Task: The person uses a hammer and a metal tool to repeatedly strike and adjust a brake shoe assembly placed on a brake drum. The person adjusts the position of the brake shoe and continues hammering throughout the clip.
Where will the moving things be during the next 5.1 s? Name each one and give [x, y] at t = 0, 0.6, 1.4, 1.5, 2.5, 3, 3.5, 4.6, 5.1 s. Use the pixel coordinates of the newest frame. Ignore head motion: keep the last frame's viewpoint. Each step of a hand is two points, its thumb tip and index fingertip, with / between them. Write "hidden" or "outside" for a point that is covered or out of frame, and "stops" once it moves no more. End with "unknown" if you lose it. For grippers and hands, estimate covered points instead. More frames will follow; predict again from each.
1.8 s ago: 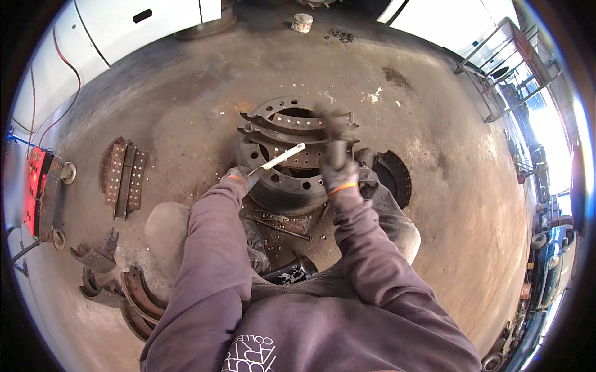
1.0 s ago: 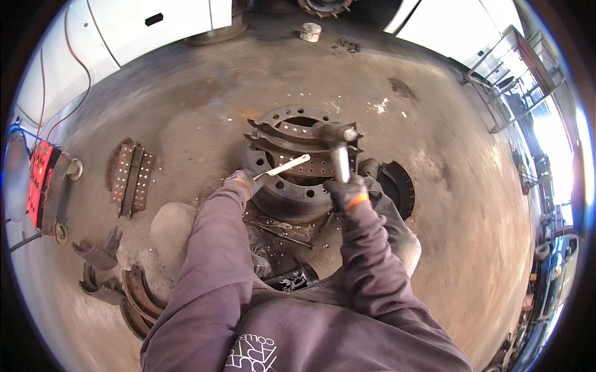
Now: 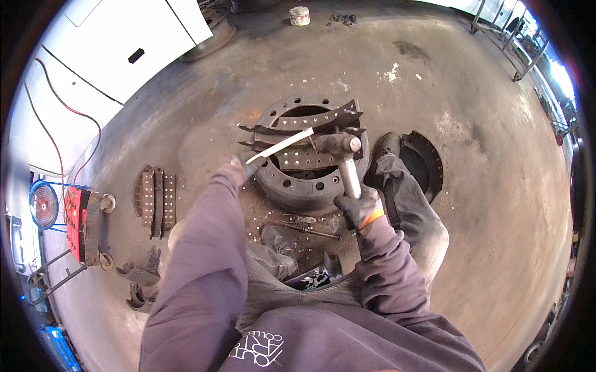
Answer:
ball-peen hammer: [347, 171] [345, 194] [337, 200] [337, 200] [336, 198] [336, 199] [336, 198] [320, 158] [341, 154]
flat bent metal tool: [277, 147] [277, 161] [277, 166] [277, 167] [275, 171] hidden hidden hidden hidden
left hand: [262, 164]/[259, 157] [257, 173]/[253, 172] [260, 179]/[255, 175] stops
right hand: [338, 199]/[346, 200] [339, 221]/[344, 217] [333, 227]/[346, 233] [334, 227]/[345, 234] [334, 228]/[343, 237] [333, 229]/[342, 237] [334, 229]/[343, 238] [314, 195]/[325, 199] [319, 198]/[328, 202]

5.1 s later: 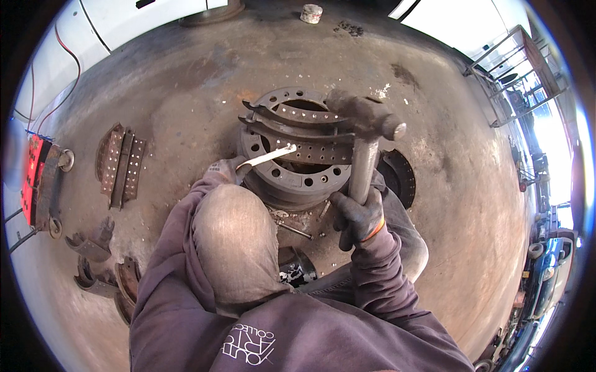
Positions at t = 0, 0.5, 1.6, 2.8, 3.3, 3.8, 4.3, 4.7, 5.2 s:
ball-peen hammer: [365, 158] [305, 167] [337, 154] [313, 187] [305, 190] stops
flat bent metal tool: hidden [263, 158] [276, 155] [263, 141] [264, 146] stops
right hand: [336, 195]/[341, 200] [309, 195]/[318, 193] [315, 177]/[319, 177] [302, 218]/[305, 223] stops

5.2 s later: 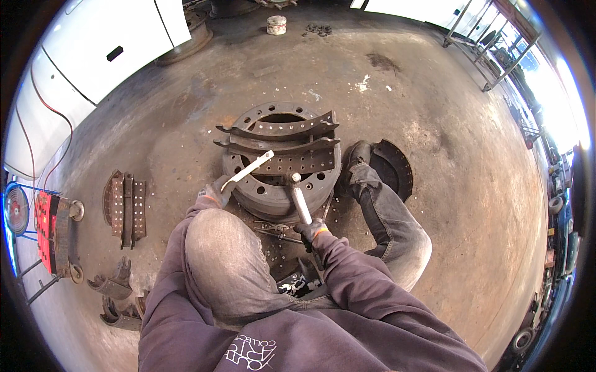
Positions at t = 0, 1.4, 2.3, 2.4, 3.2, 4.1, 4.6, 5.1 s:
ball-peen hammer: [299, 199] [297, 163] [310, 186] [311, 185] [307, 146] [323, 148] [318, 187] [297, 202]
flat bent metal tool: [250, 168] [255, 167] [250, 168] [251, 168] [252, 169] [251, 168] [250, 162] [232, 170]
left hand: [234, 184]/[230, 180] [238, 182]/[237, 176] [234, 183]/[231, 179] [235, 183]/[232, 179] [237, 182]/[235, 178] [235, 183]/[233, 178] [229, 174]/[225, 171] [213, 181]/[205, 182]
right hand: [297, 227]/[302, 235] [298, 192]/[305, 190] [302, 219]/[307, 222] [302, 217]/[308, 220] [296, 187]/[303, 188] [293, 173]/[302, 170] [303, 218]/[309, 224] [295, 228]/[302, 229]

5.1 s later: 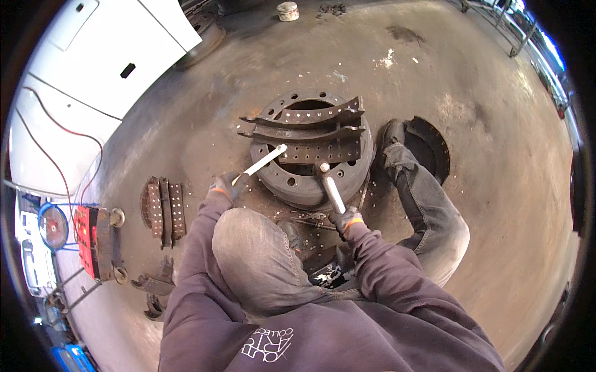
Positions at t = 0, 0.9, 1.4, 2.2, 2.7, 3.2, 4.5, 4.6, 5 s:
ball-peen hammer: [332, 190] [307, 148] [291, 164] [281, 149] [297, 192] [318, 203] [301, 159] [309, 148] [312, 215]
flat bent metal tool: [263, 163] [256, 170] [253, 170] [253, 167] [248, 165] [257, 158] [252, 161] [270, 151] [260, 155]
left hand: [244, 177]/[237, 178] [250, 179]/[242, 180] [252, 177]/[244, 179] [248, 178]/[241, 177] [246, 176]/[241, 174] [252, 173]/[246, 174] [253, 173]/[246, 174] [257, 170]/[249, 172] [251, 166]/[242, 167]
right hand: [331, 216]/[339, 216] [319, 146]/[325, 153] [313, 192]/[323, 191] [311, 167]/[320, 173] [314, 222]/[324, 224] [324, 230]/[333, 227] [302, 181]/[310, 182] [306, 182]/[316, 178] [322, 241]/[326, 231]

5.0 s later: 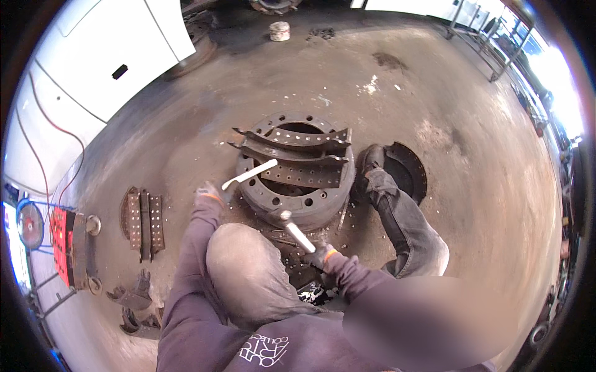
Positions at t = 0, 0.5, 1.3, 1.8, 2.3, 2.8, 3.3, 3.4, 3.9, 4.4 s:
ball-peen hammer: [298, 233] [291, 250] [306, 252] [321, 256] stops
flat bent metal tool: [251, 173] [249, 165] [238, 149] [290, 235] [343, 260] [337, 248] stops
rusty riveted brake shoe: [296, 155] [296, 155] [296, 155] [296, 155] [296, 155] [302, 151] [311, 147] [328, 141] [326, 164] [289, 165]
left hand: [236, 184]/[226, 185] [232, 170]/[225, 166] [223, 146]/[219, 157] [284, 221]/[267, 210] [327, 259]/[319, 247] [254, 141]/[247, 125] [264, 139]/[255, 130] [267, 140]/[257, 129] [274, 214]/[263, 210] [326, 227]/[321, 220]
right hand: [304, 259]/[307, 250] [322, 262]/[324, 255] [308, 250]/[312, 249] [323, 212]/[327, 210] [355, 201]/[361, 197] [326, 195]/[342, 190] [337, 162]/[334, 164] [343, 164]/[344, 160] [341, 130]/[345, 124] [286, 122]/[283, 115]

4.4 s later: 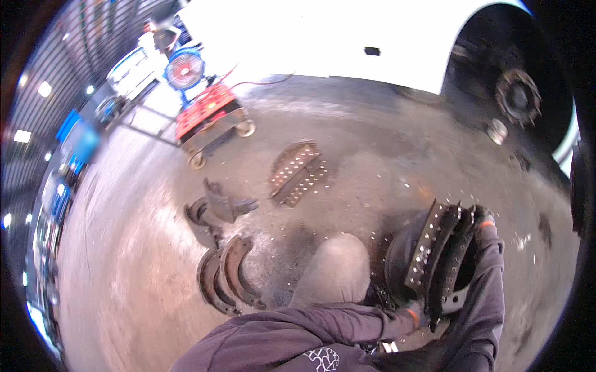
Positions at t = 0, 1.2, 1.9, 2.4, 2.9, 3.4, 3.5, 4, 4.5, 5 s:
rusty riveted brake shoe: [445, 259] [422, 240] [441, 259] [444, 249] [450, 249] [447, 255] [440, 253] [448, 249] [449, 251] [453, 255]
left hand: [416, 317]/[416, 309] [440, 289]/[438, 287] [444, 211]/[440, 195] [432, 197]/[430, 182] [434, 218]/[423, 200] [432, 218]/[416, 201] [432, 211]/[418, 201] [432, 215]/[424, 211] [437, 213]/[429, 209] [446, 183]/[441, 186]
right hand: [457, 218]/[458, 210] [447, 287]/[449, 285] [444, 294]/[451, 300] [454, 286]/[465, 283] [473, 279]/[483, 263] [480, 280]/[497, 264] [476, 287]/[492, 282] [492, 245]/[495, 247] [486, 268]/[489, 268] [434, 322]/[438, 324]

